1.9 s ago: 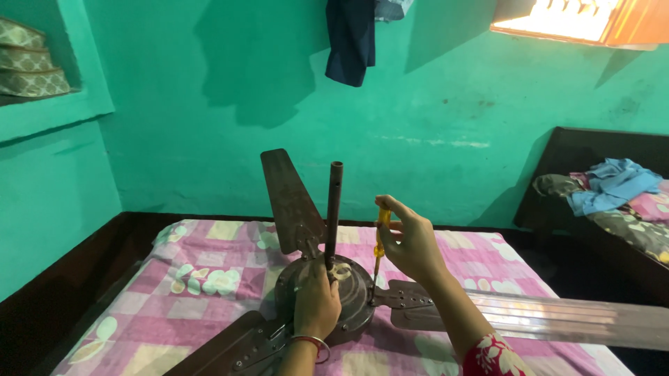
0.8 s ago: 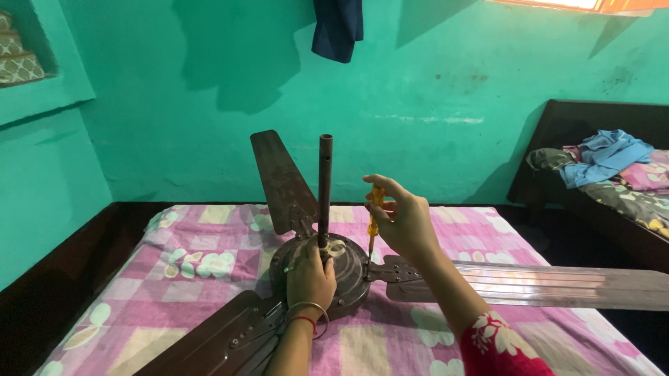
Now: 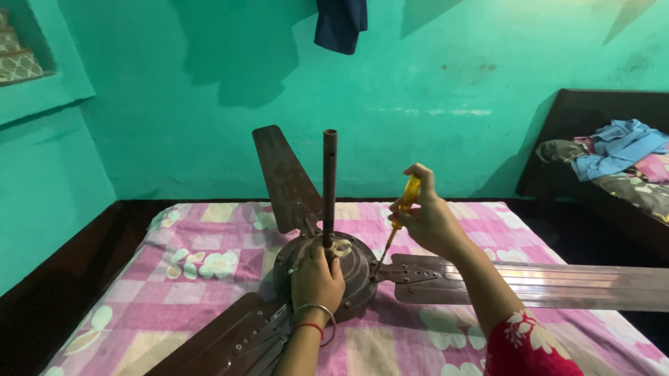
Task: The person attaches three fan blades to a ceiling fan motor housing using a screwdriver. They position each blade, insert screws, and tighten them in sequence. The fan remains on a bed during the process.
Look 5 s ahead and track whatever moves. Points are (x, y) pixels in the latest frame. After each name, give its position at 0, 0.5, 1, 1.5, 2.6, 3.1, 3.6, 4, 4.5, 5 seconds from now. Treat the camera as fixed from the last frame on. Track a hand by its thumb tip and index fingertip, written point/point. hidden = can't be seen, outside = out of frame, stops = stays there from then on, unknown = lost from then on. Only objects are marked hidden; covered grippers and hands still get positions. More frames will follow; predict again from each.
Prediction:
yellow-handled screwdriver: (399, 217) (396, 219) (390, 228) (402, 246) (373, 252) (373, 252) (368, 252) (369, 242) (322, 252) (318, 247)
left hand: (336, 260)/(325, 241) (336, 260)/(324, 237) (341, 265)/(324, 237) (343, 276)/(318, 238) (338, 275)/(319, 238) (325, 272)/(320, 243) (333, 296)/(315, 248) (304, 334)/(274, 272) stops
right hand: (397, 213)/(404, 175) (391, 218)/(401, 175) (387, 227)/(392, 185) (392, 252)/(415, 215) (365, 259)/(376, 209) (368, 254)/(381, 204) (366, 260)/(372, 211) (360, 251)/(370, 197) (316, 258)/(333, 211) (312, 250)/(326, 197)

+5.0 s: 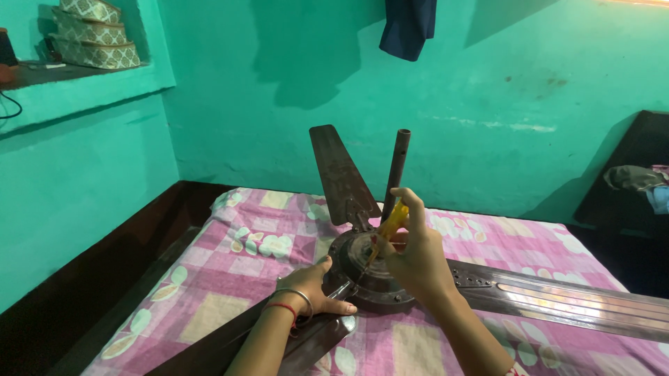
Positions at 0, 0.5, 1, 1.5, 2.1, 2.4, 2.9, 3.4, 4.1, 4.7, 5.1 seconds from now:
yellow-handled screwdriver: (384, 235) (378, 233) (359, 223) (356, 220) (357, 219) (430, 236) (484, 221) (442, 193) (427, 184) (423, 186) (421, 185)
left hand: (352, 316)/(325, 257) (350, 315)/(325, 258) (350, 316)/(325, 257) (351, 317)/(324, 256) (354, 315)/(327, 255) (362, 306)/(343, 246) (402, 247)/(381, 234) (406, 245)/(387, 236) stops
right hand: (377, 238)/(397, 190) (365, 237)/(383, 192) (348, 227)/(368, 182) (343, 225)/(362, 180) (345, 225)/(363, 177) (416, 231)/(455, 194) (476, 219)/(515, 189) (435, 193)/(466, 162) (421, 188)/(441, 151) (419, 188)/(438, 153) (411, 190)/(430, 156)

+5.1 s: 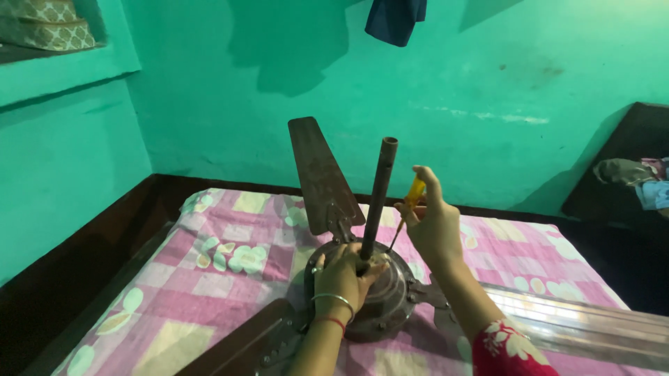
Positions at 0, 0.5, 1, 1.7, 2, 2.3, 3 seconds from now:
yellow-handled screwdriver: (409, 207) (407, 310) outside stops
brown three-blade ceiling fan: (362, 288) (360, 287) (367, 288) (366, 297) (381, 309) stops
left hand: (387, 266)/(373, 257) (378, 274)/(349, 254) (356, 364)/(323, 284) (338, 352)/(309, 291) (367, 238)/(347, 288) (336, 228)/(341, 284) (365, 247)/(350, 303)
right hand: (397, 205)/(419, 167) (415, 322)/(408, 302) (435, 352)/(432, 309) (449, 354)/(459, 351) (550, 221)/(520, 283) (507, 248)/(516, 318) (481, 254)/(496, 320)

